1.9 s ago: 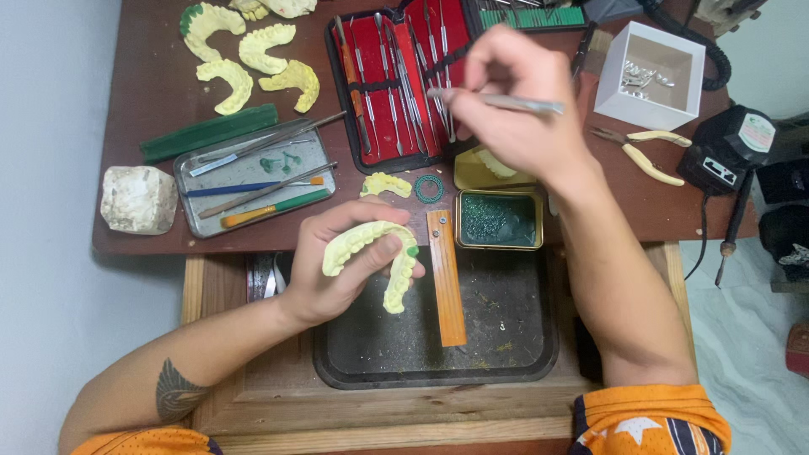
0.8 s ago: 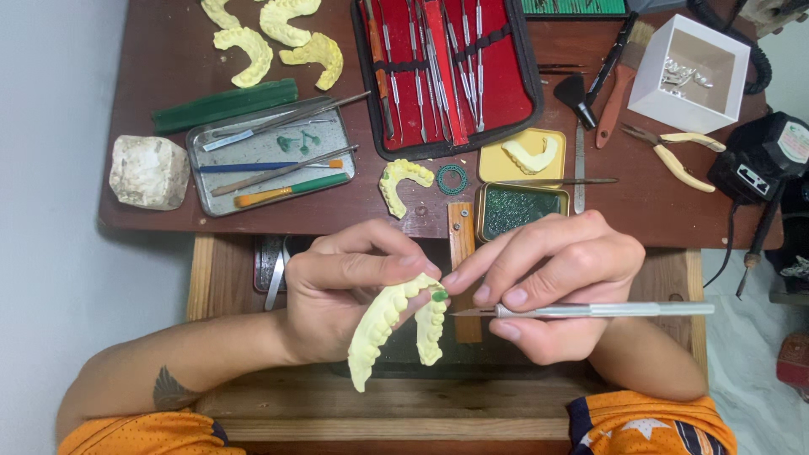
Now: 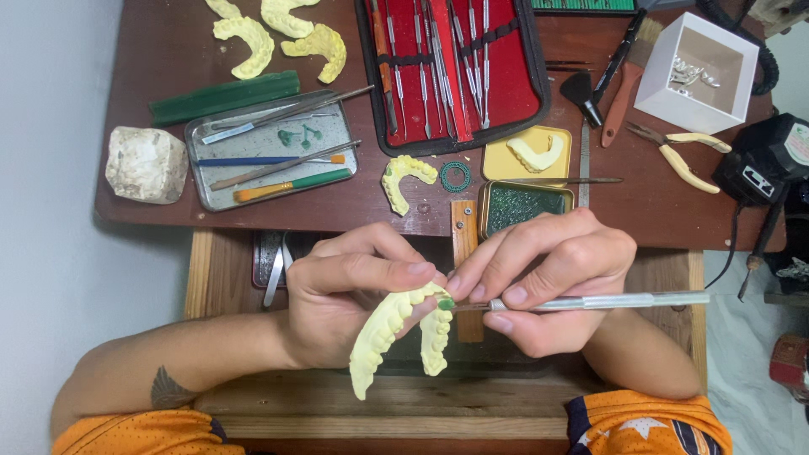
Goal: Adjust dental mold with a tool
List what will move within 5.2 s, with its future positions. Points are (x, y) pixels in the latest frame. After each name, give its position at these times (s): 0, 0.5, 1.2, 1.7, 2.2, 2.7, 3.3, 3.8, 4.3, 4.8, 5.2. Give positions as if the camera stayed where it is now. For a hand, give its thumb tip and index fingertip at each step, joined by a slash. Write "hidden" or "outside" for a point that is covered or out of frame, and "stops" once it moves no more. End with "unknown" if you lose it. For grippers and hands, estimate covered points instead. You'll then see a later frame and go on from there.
yellow dental mold with green wax tooth: (402, 313) (400, 313) (399, 314) (397, 310) (395, 309) (392, 308) (393, 310) (395, 310) (398, 309) (401, 300) (395, 293)
silver craft knife: (587, 302) (581, 304) (574, 290) (578, 286) (582, 295) (578, 296) (568, 292) (572, 297) (573, 305) (572, 305) (569, 289)
left hand: (436, 307)/(429, 276) (435, 303)/(425, 275) (431, 302)/(421, 274) (435, 308)/(425, 277) (435, 304)/(425, 276) (436, 306)/(422, 278) (435, 303)/(429, 273) (435, 302)/(424, 271) (434, 294)/(423, 266) (429, 286)/(421, 257) (429, 285)/(417, 257)
right hand: (489, 316)/(516, 305) (488, 316)/(515, 304) (487, 306)/(515, 294) (497, 311)/(521, 295) (493, 311)/(521, 299) (492, 314)/(519, 298) (489, 318)/(514, 300) (491, 314)/(516, 298) (482, 310)/(516, 300) (480, 297)/(513, 293) (482, 297)/(513, 285)

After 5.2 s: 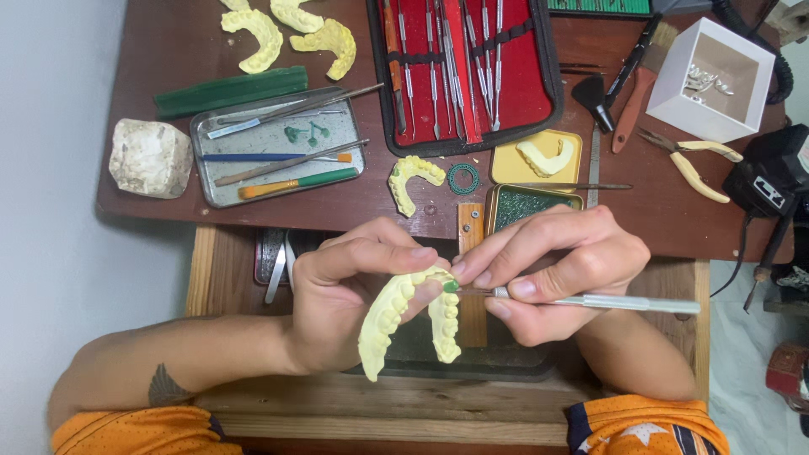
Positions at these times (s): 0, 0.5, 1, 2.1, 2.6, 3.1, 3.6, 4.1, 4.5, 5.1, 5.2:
yellow dental mold with green wax tooth: (403, 298) (399, 292) (400, 291) (402, 312) (406, 316) (403, 303) (423, 268) (422, 269) (419, 280) (422, 288) (422, 291)
silver craft knife: (582, 300) (583, 300) (588, 307) (598, 329) (597, 318) (601, 303) (579, 348) (556, 374) (568, 387) (562, 389) (560, 394)
left hand: (437, 291)/(427, 262) (434, 294)/(430, 264) (438, 304)/(432, 268) (439, 319)/(434, 281) (439, 316)/(436, 280) (443, 297)/(438, 268) (429, 270)/(434, 237) (429, 271)/(436, 237) (431, 278)/(435, 250) (431, 287)/(432, 261) (431, 290)/(433, 264)
right hand: (492, 304)/(524, 294) (492, 309)/(523, 297) (494, 315)/(524, 304) (496, 326)/(534, 319) (494, 324)/(529, 315) (511, 311)/(542, 300) (487, 330)/(527, 322) (468, 331)/(506, 342) (475, 345)/(504, 345) (469, 341)/(501, 345) (468, 345)/(496, 347)

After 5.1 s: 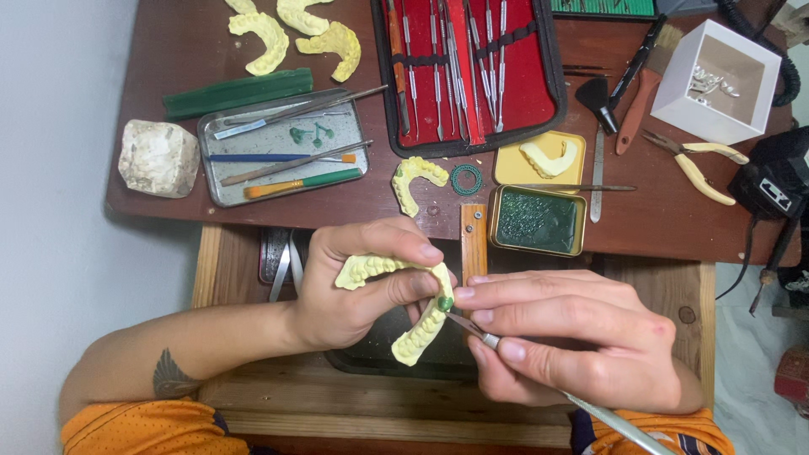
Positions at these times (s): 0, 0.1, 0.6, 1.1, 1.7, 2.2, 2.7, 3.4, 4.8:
yellow dental mold with green wax tooth: (422, 288) (422, 291) (421, 296) (423, 293) (452, 270) outside (471, 389) (438, 320) (435, 313)
silver craft knife: (561, 389) (559, 394) (566, 389) (570, 383) (623, 202) (501, 69) hidden hidden hidden
left hand: (431, 287)/(432, 261) (431, 290)/(433, 264) (431, 296)/(433, 270) (433, 292)/(434, 266) (473, 284)/(465, 260) (462, 433)/(479, 419) outside (439, 305)/(458, 295) (432, 294)/(454, 289)
right hand: (470, 341)/(500, 345) (468, 345)/(496, 347) (484, 352)/(511, 354) (484, 352)/(511, 349) (521, 127)/(543, 122) outside (508, 16)/(516, 7) (471, 132)/(461, 121) (491, 110)/(467, 103)

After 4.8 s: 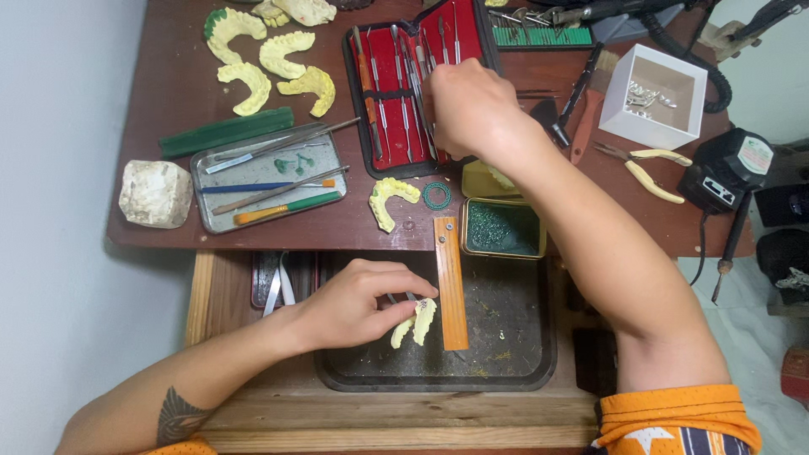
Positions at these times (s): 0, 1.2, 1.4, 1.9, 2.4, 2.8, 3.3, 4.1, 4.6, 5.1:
yellow dental mold with green wax tooth: (418, 320) (395, 275) (379, 264) (396, 293) (426, 333) (402, 344) (401, 344) (411, 352) (422, 357) (426, 362)
thin double-ended steel wax carver: hidden (459, 111) (455, 89) (681, 213) (601, 330) (561, 328) (560, 324) (568, 332) (588, 356) (568, 387)
left hand: (414, 302)/(435, 296) (404, 275)/(405, 249) (389, 263)/(391, 240) (406, 298)/(403, 264) (423, 323)/(434, 284) (419, 352)/(411, 308) (422, 350)/(416, 305) (427, 343)/(428, 305) (429, 343)/(431, 308) (423, 338)/(433, 308)
right hand: (458, 133)/(436, 127) (476, 91)/(480, 88) (431, 99)/(446, 98) (703, 177)/(669, 127) (519, 331)/(536, 316) (475, 341)/(496, 324) (475, 330)/(503, 322) (465, 344)/(498, 338) (471, 347)/(504, 345) (464, 355)/(502, 359)

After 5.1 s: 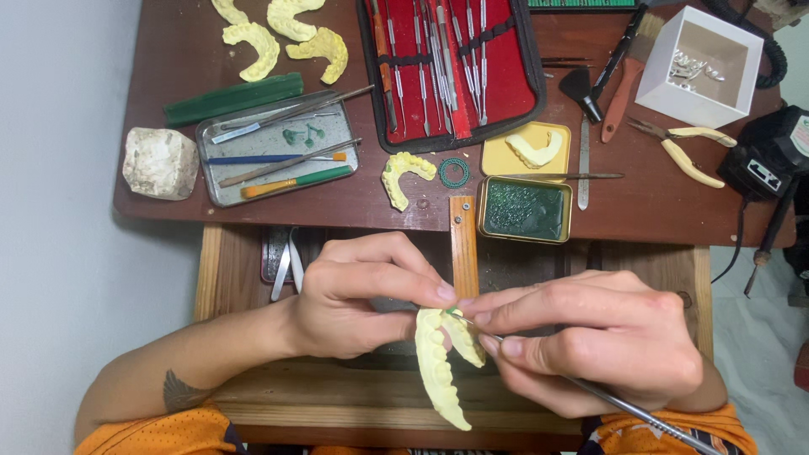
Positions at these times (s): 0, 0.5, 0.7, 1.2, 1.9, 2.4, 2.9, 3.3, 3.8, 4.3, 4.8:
yellow dental mold with green wax tooth: (437, 351) (433, 351) (435, 354) (425, 351) (416, 332) (413, 335) (399, 333) (390, 332) (388, 326) (385, 328) (383, 333)
thin double-ended steel wax carver: (594, 389) (587, 390) (600, 389) (596, 377) (606, 353) (611, 345) (595, 357) (580, 351) (574, 343) (570, 352) (558, 347)
left hand: (435, 326)/(447, 295) (441, 333)/(440, 296) (442, 337)/(440, 301) (438, 339)/(426, 303) (438, 328)/(434, 283) (439, 322)/(439, 281) (433, 336)/(436, 292) (430, 337)/(433, 297) (429, 331)/(434, 287) (428, 337)/(432, 291) (428, 339)/(430, 301)
right hand: (479, 347)/(521, 354) (475, 350)/(507, 352) (484, 356)/(514, 354) (470, 342)/(510, 343) (477, 339)/(522, 339) (494, 333)/(531, 335) (475, 343)/(513, 347) (462, 346)/(513, 345) (469, 339)/(516, 341) (478, 349)/(517, 348) (497, 350)/(520, 342)

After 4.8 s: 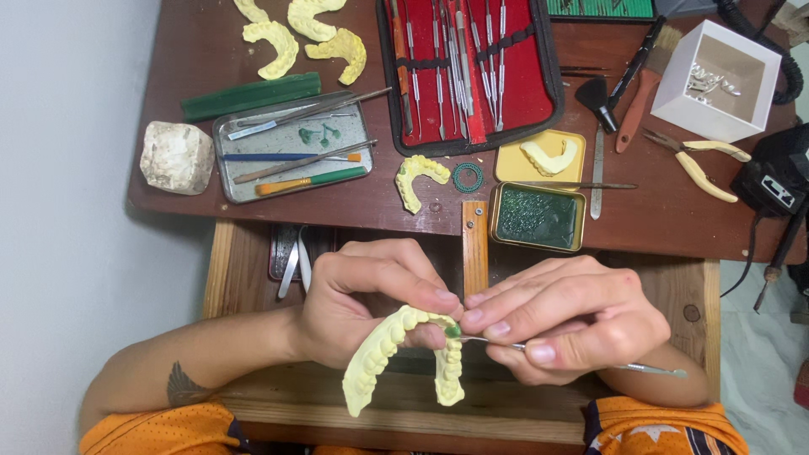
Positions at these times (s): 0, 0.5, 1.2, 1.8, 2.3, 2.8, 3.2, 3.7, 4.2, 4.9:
yellow dental mold with green wax tooth: (399, 335) (408, 346) (417, 352) (420, 354) (415, 356) (414, 356) (430, 362) (426, 367) (414, 348) (439, 361)
thin double-ended steel wax carver: (576, 356) (606, 344) (611, 320) (606, 314) (600, 310) (592, 301) (618, 306) (603, 305) (617, 345) (601, 397)
left hand: (444, 343)/(448, 305) (445, 346)/(457, 299) (450, 341)/(460, 299) (452, 344)/(458, 298) (451, 345)/(457, 302) (452, 346)/(456, 302) (451, 352)/(458, 307) (452, 359)/(453, 317) (449, 341)/(451, 297) (440, 343)/(441, 306)
right hand: (513, 357)/(537, 350) (497, 346)/(550, 338) (493, 337)/(546, 326) (494, 331)/(549, 320) (494, 332)/(542, 319) (502, 331)/(542, 314) (491, 329)/(553, 318) (494, 335)/(545, 320) (498, 348)/(552, 339) (484, 369)/(526, 372)

